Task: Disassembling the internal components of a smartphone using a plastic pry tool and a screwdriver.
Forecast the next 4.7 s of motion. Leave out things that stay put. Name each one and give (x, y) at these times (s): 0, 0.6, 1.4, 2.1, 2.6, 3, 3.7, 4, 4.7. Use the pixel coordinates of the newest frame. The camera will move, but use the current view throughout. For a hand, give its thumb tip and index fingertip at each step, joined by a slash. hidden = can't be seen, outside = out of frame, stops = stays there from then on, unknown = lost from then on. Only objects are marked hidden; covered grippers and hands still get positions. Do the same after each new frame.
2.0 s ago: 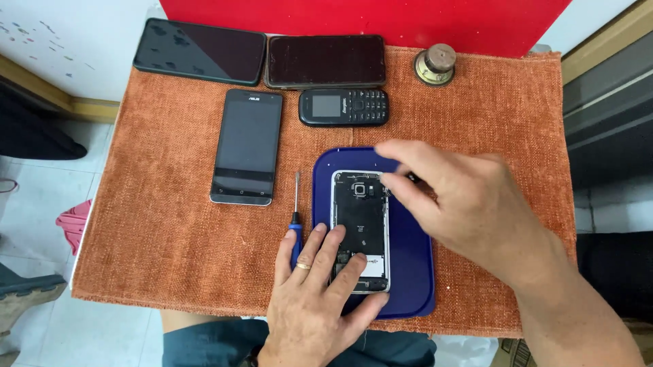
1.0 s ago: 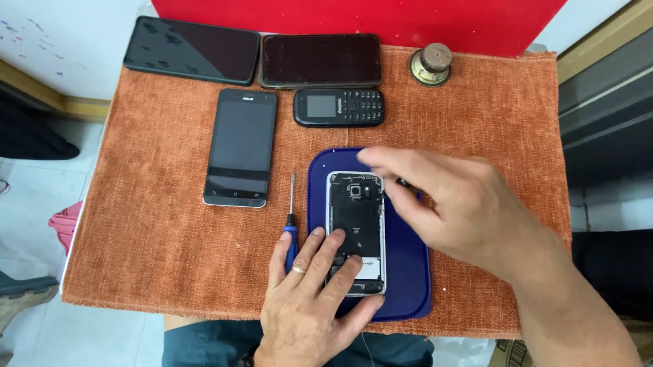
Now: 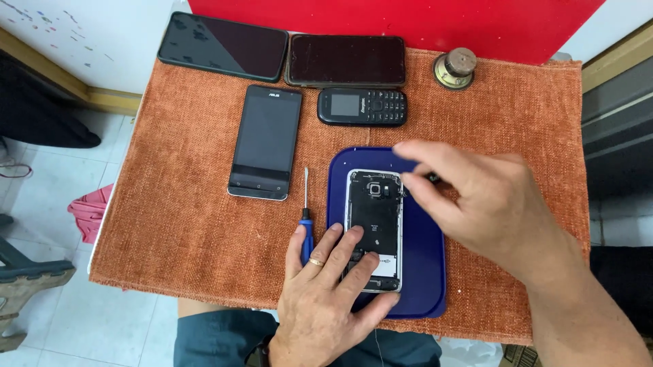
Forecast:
black precision screwdriver: (428, 178) (422, 180) (422, 184) (414, 189) (430, 178) (432, 179) (436, 172) (437, 174) (433, 177)
right hand: (405, 175)/(401, 152) (404, 179)/(389, 145) (424, 185)/(394, 145) (412, 190)/(380, 164) (405, 166)/(408, 142) (414, 173)/(399, 147) (420, 165)/(404, 140) (420, 162)/(409, 139) (427, 168)/(401, 140)

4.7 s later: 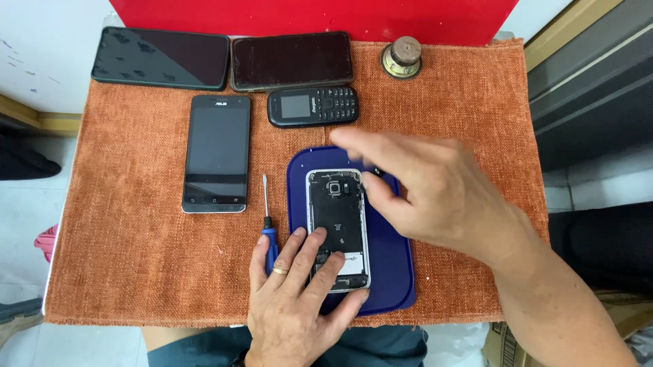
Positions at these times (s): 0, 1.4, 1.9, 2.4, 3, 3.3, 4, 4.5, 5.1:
right hand: (372, 163)/(338, 139) (355, 171)/(342, 154) (350, 166)/(343, 142) (386, 169)/(346, 139) (356, 166)/(338, 142) (369, 162)/(344, 129) (354, 154)/(347, 135) (367, 171)/(339, 144) (357, 174)/(341, 150)

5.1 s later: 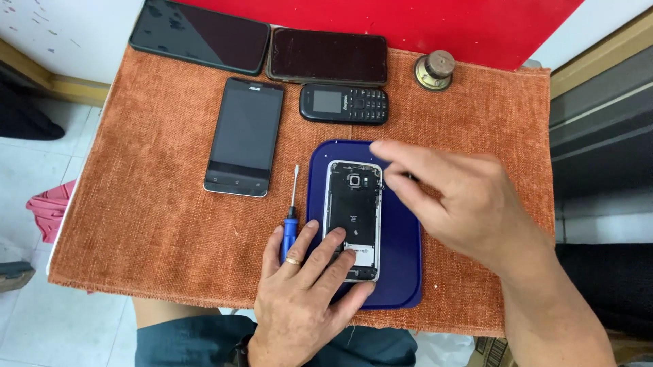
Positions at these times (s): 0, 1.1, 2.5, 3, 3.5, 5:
black precision screwdriver: (401, 175) (399, 176) (416, 168) (420, 166) (398, 180) (412, 174)
right hand: (388, 176)/(378, 149) (394, 175)/(376, 146) (408, 167)/(386, 140) (401, 152)/(392, 138) (406, 177)/(377, 156) (392, 164)/(388, 149)

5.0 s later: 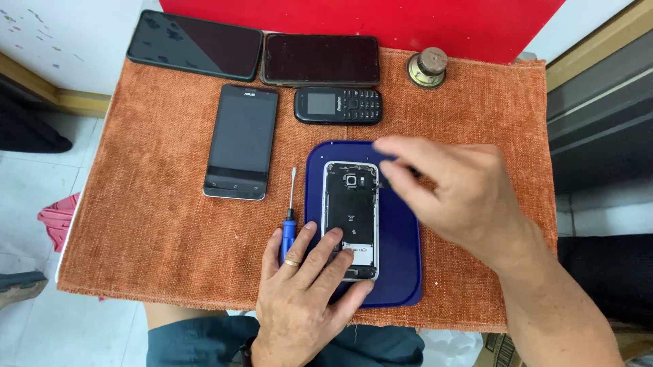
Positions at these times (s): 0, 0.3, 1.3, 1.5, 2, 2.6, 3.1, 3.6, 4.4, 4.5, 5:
right hand: (383, 163)/(379, 148) (388, 159)/(381, 138) (388, 151)/(392, 132) (391, 183)/(385, 143) (394, 153)/(418, 170) (380, 181)/(385, 120) (381, 167)/(382, 127) (382, 159)/(394, 126) (383, 171)/(376, 142) (377, 167)/(392, 143) (382, 164)/(393, 140)

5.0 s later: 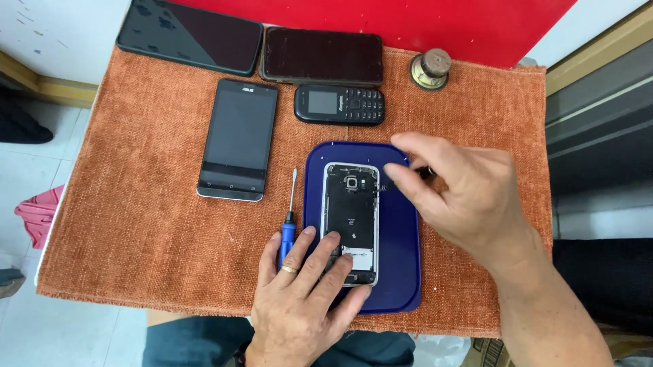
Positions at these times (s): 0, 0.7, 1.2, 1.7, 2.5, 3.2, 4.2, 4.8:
right hand: (386, 168)/(399, 144) (383, 177)/(381, 162) (389, 172)/(393, 155) (384, 173)/(392, 147) (387, 173)/(390, 152) (390, 169)/(397, 151) (393, 177)/(382, 159) (404, 181)/(386, 153)

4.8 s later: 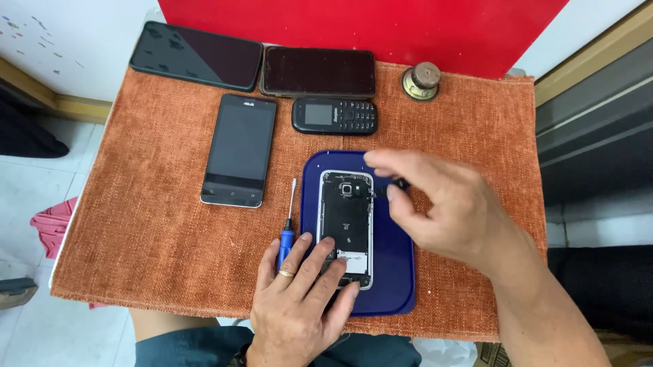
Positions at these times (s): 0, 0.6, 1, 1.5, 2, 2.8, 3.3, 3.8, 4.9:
left hand: (356, 283)/(344, 264) (362, 285)/(347, 265) (375, 289)/(349, 265) (368, 283)/(346, 265) (366, 280)/(345, 265) (358, 297)/(343, 289) (356, 290)/(344, 275) (366, 288)/(347, 277) (365, 289)/(349, 275)
right hand: (391, 186)/(371, 160) (383, 173)/(377, 155) (390, 182)/(375, 148) (379, 181)/(376, 164) (390, 176)/(386, 146) (375, 189)/(379, 162) (390, 169)/(386, 149) (392, 187)/(368, 165) (387, 171)/(401, 175)

